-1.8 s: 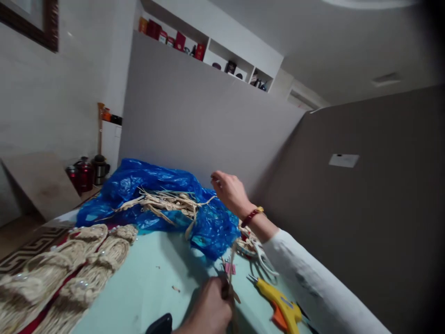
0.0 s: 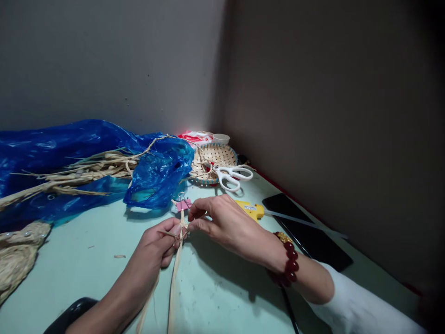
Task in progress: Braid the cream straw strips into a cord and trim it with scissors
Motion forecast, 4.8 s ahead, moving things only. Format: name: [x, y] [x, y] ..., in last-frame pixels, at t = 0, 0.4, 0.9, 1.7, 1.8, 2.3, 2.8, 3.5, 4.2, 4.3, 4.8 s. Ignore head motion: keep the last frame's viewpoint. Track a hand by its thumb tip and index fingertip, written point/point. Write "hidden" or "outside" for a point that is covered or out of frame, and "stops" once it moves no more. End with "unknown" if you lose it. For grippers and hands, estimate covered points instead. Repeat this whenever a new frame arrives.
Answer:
left hand: [185, 236]/[181, 239] [187, 224]/[182, 239] [188, 227]/[178, 240] [182, 228]/[176, 246] [182, 229]/[178, 246] [185, 233]/[180, 247] [191, 233]/[182, 241] [191, 235]/[187, 238] [182, 235]/[183, 251] [181, 234]/[181, 251] [184, 231]/[177, 255]
right hand: [192, 224]/[190, 224] [189, 225]/[191, 233] [191, 224]/[190, 229] [194, 229]/[192, 232] [195, 234]/[192, 234] [191, 244]/[186, 249] [190, 244]/[184, 259] [188, 233]/[190, 249] [187, 230]/[184, 251] [187, 232]/[185, 251] [189, 235]/[193, 254]

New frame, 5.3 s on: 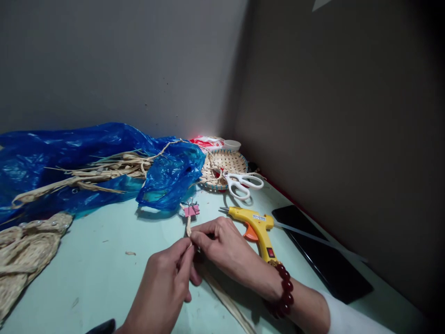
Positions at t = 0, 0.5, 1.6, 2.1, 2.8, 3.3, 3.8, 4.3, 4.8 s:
cream straw strips braid: [190, 238] [195, 244] [195, 249] [191, 240] [192, 247] [192, 246] [192, 245] [191, 244] [193, 253]
left hand: [196, 247]/[198, 264] [195, 250]/[198, 260] [195, 240]/[188, 255] [196, 239]/[187, 256] [201, 242]/[199, 254] [193, 242]/[193, 259] [191, 241]/[189, 259] [196, 252]/[195, 274] [201, 266]/[203, 291]
right hand: [199, 236]/[207, 257] [199, 239]/[197, 255] [208, 243]/[213, 255] [199, 259]/[193, 262] [197, 243]/[196, 260] [196, 241]/[194, 261] [199, 242]/[198, 258] [200, 246]/[208, 270] [195, 248]/[199, 273]

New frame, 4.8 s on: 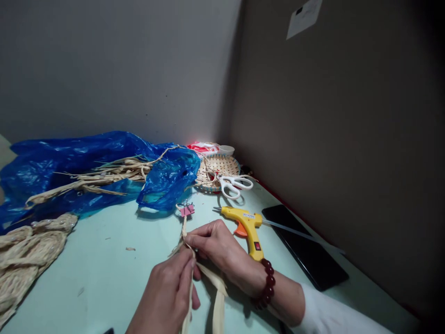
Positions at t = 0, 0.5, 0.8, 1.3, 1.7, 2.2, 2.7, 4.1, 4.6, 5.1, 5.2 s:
cream straw strips braid: [186, 246] [189, 247] [188, 243] [189, 236] [188, 240] [186, 239] [182, 249] [184, 246] [183, 245] [186, 245] [187, 243]
left hand: [193, 257]/[195, 280] [180, 243]/[180, 252] [196, 237]/[194, 238] [197, 237]/[191, 246] [194, 241]/[184, 253] [193, 239]/[181, 255] [188, 243]/[179, 257] [193, 246]/[191, 274] [181, 277]/[193, 266] [193, 240]/[189, 251] [198, 241]/[191, 250]
right hand: [188, 241]/[191, 261] [194, 238]/[192, 248] [194, 237]/[191, 248] [192, 236]/[188, 252] [203, 249]/[201, 255] [197, 268]/[188, 264] [186, 250]/[192, 253] [195, 244]/[197, 260] [187, 245]/[184, 253] [189, 248]/[185, 259] [190, 246]/[186, 255]

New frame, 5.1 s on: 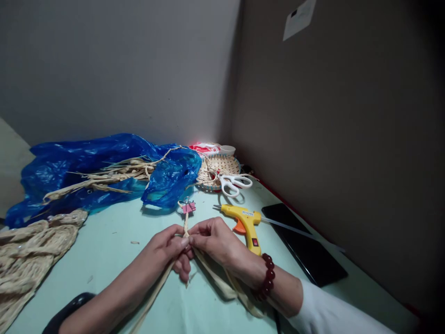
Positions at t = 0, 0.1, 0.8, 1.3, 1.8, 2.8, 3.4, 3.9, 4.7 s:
left hand: [193, 233]/[189, 244] [197, 234]/[192, 243] [192, 238]/[185, 249] [192, 236]/[187, 250] [190, 231]/[184, 244] [185, 241]/[180, 261] [183, 239]/[182, 254] [182, 255]/[189, 264] unknown
right hand: [189, 241]/[186, 251] [190, 240]/[186, 248] [198, 242]/[199, 255] [178, 273]/[175, 267] [184, 286]/[181, 285] [187, 238]/[188, 247] [195, 239]/[195, 249] [190, 244]/[190, 257] [187, 242]/[184, 246]

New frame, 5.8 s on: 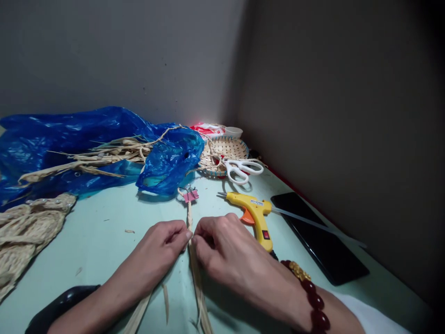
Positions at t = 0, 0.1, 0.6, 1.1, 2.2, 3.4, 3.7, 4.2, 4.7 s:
left hand: [192, 232]/[179, 247] [193, 232]/[181, 249] [194, 232]/[185, 247] [190, 240]/[184, 255] [189, 237]/[184, 257] [194, 238]/[186, 255] [194, 237]/[185, 255] [194, 242]/[190, 255] [191, 245]/[187, 260]
right hand: [198, 237]/[212, 257] [195, 246]/[199, 261] [189, 258]/[188, 261] [196, 237]/[197, 258] [191, 236]/[186, 259] [198, 267]/[191, 266] [191, 276]/[180, 259] [192, 247]/[189, 248] [193, 239]/[195, 250]

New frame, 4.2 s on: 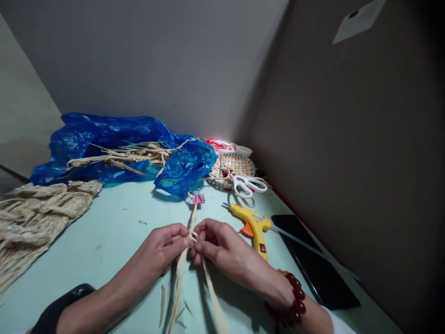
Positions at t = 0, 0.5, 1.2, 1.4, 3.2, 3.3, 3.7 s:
cream straw strips braid: [191, 238] [192, 242] [192, 240] [195, 238] [167, 242] [168, 236] [171, 228]
left hand: [200, 238]/[194, 250] [196, 241]/[190, 255] [190, 272]/[199, 279] [196, 245]/[189, 262] [183, 234]/[169, 240] [185, 226]/[176, 233] [179, 213]/[184, 212]
right hand: [197, 243]/[194, 245] [197, 237]/[198, 248] [195, 245]/[197, 244] [196, 242]/[197, 242] [161, 268]/[161, 259] [154, 249]/[154, 248] outside

